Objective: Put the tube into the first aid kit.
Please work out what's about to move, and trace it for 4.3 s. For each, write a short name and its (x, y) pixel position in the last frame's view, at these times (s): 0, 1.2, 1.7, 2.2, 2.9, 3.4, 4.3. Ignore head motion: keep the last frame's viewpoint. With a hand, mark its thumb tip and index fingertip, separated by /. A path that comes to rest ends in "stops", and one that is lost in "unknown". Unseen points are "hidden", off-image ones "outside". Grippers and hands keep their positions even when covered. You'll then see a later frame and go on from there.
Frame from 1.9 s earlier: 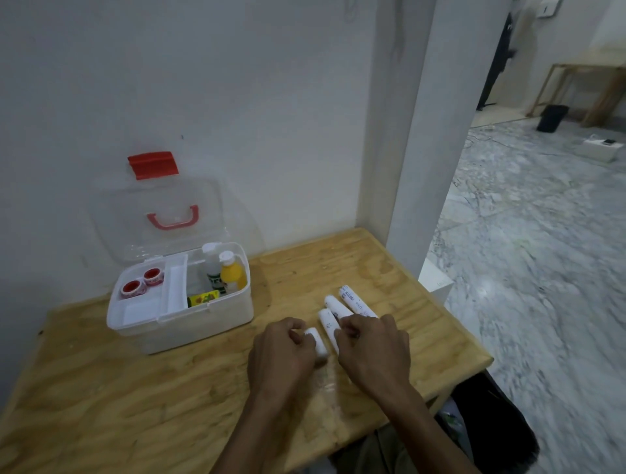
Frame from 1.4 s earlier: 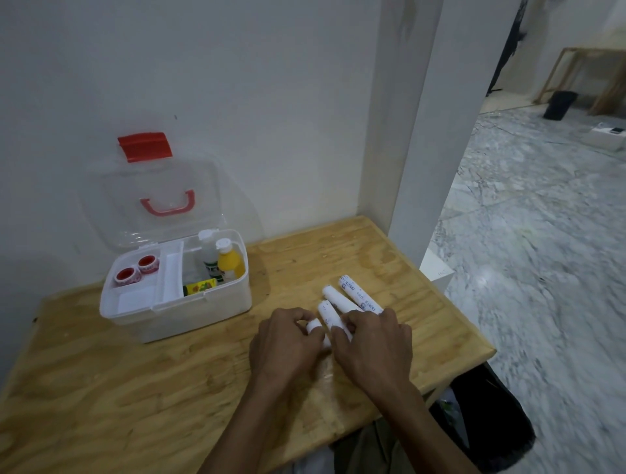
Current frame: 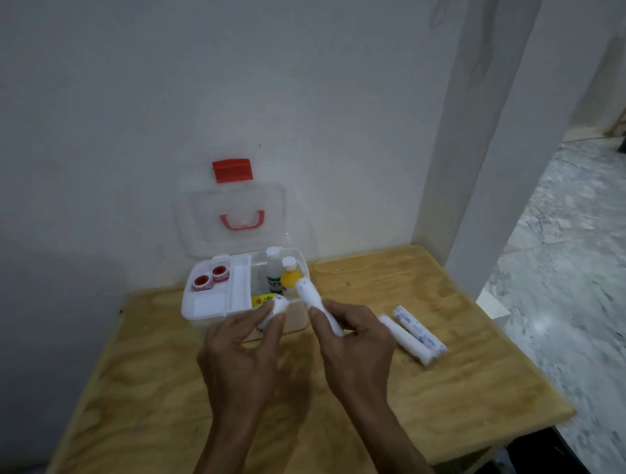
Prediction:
short white bandage roll: (273, 313) (205, 298) stops
medium white bandage roll: (319, 306) (229, 274) (235, 277) stops
long white tube-shaped roll: (406, 339) (406, 339) (406, 339) (406, 339) (409, 336) (397, 334) (264, 263)
long white roll with blue print: (420, 330) (420, 330) (420, 330) (420, 330) (428, 331) (423, 327) (304, 257)
left hand: (282, 322)/(269, 303) (211, 291)/(197, 285) (208, 287)/(195, 279) (368, 317)/(354, 304) (412, 318)/(394, 318) (401, 319)/(393, 300) (260, 248)/(256, 237)
right hand: (316, 314)/(323, 304) (226, 272)/(242, 269) (244, 269)/(249, 262) (400, 298)/(402, 290) (402, 314)/(401, 305) (407, 302)/(401, 294) (309, 237)/(310, 228)

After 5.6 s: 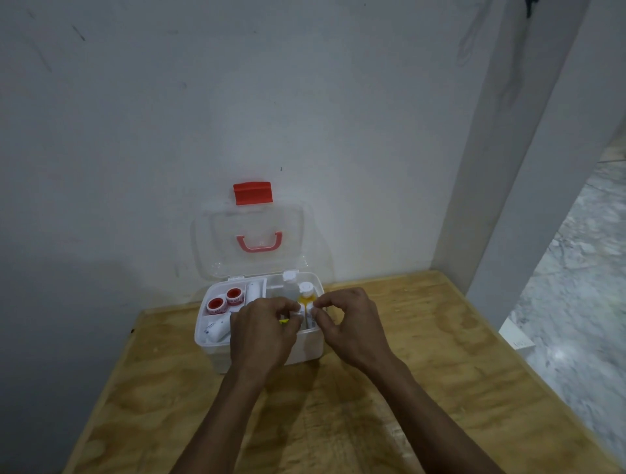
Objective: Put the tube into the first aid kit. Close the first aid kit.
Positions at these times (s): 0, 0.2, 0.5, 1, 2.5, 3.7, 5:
clear first aid kit lid with red handle and latch: (254, 239) (254, 239) (254, 239) (254, 239) (260, 271) (267, 299) (256, 290)
left hand: (301, 310)/(295, 298) (301, 309)/(293, 293) (302, 308)/(295, 295) (303, 301)/(289, 278) (209, 293)/(186, 277) (253, 335)/(233, 297) (239, 322)/(212, 286)
right hand: (314, 308)/(315, 301) (314, 306)/(317, 293) (317, 304)/(319, 288) (315, 293)/(317, 279) (319, 265)/(318, 252) (290, 331)/(298, 291) (266, 313)/(289, 272)

